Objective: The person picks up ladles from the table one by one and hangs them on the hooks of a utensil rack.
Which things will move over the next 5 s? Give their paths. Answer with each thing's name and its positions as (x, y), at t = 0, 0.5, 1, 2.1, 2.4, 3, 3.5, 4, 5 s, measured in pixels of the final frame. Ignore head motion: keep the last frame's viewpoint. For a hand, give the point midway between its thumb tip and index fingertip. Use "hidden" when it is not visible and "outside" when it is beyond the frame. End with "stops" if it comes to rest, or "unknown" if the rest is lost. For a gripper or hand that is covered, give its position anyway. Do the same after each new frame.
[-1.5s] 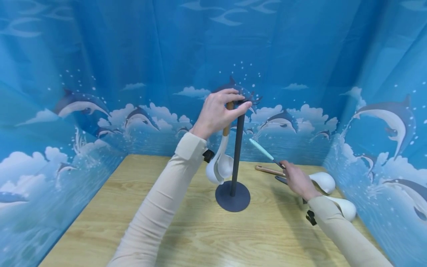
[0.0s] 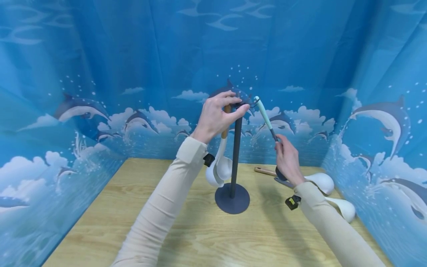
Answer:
black ladle with mint-green handle: (273, 133) (273, 131) (268, 130) (258, 137) (255, 137) (247, 137) stops
right hand: (276, 138) (274, 133) (270, 133) (258, 141) (254, 144) (246, 145) (245, 147) (247, 151) (258, 163)

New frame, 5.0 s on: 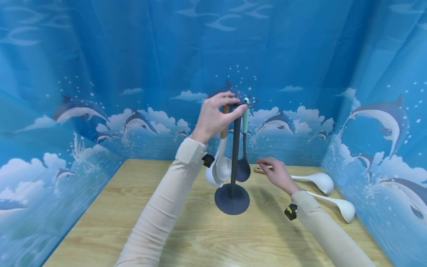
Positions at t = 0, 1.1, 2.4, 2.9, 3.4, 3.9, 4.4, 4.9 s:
white ladle with grey handle: (312, 194) (312, 194) hidden (308, 193) (307, 193) (306, 192) (304, 191) (296, 189)
right hand: (258, 163) (279, 175) unknown

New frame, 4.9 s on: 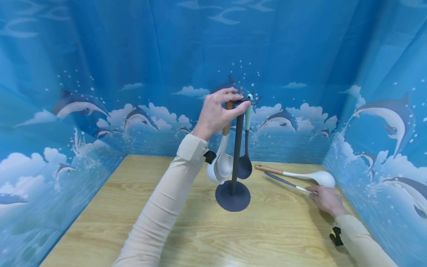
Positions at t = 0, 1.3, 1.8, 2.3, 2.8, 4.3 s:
white ladle with grey handle: (301, 188) (289, 168) (289, 159) (287, 154) (287, 145) (285, 139)
right hand: (308, 193) (299, 175) (298, 167) (295, 161) (293, 154) (290, 146)

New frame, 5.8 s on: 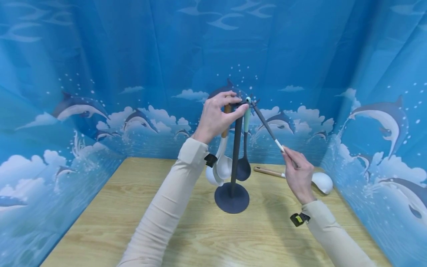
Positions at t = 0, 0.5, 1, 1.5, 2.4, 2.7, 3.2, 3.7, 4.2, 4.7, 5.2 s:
white ladle with grey handle: (278, 143) (272, 145) (266, 147) (261, 147) (257, 146) stops
right hand: (283, 150) (276, 153) (268, 155) (262, 154) (259, 156) (261, 155) (266, 154) (270, 157) (276, 162) (283, 168) (290, 172)

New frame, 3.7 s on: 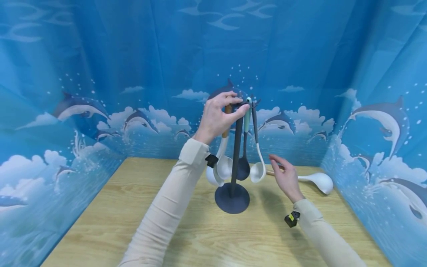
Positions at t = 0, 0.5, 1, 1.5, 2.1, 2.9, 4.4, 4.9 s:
white ladle with wooden handle: (299, 178) (299, 178) (299, 178) (299, 178) (290, 176) (290, 181) (289, 171) (284, 165)
right hand: (270, 157) (277, 162) (283, 168) (291, 172) (300, 178) (301, 186) (299, 180) (299, 174)

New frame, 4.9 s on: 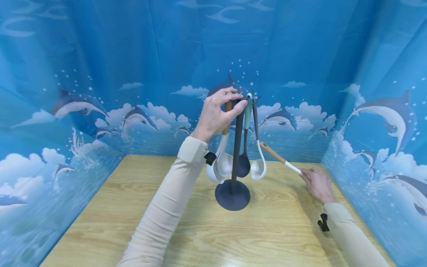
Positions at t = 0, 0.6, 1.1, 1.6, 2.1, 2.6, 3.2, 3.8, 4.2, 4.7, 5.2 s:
white ladle with wooden handle: (292, 168) (292, 160) (289, 154) (286, 149) (282, 146) (279, 145) (273, 145) (268, 145) (265, 146) (259, 148) (257, 148)
right hand: (300, 172) (299, 168) (295, 162) (291, 158) (287, 155) (282, 154) (277, 154) (271, 154) (268, 156) (260, 160) (257, 160)

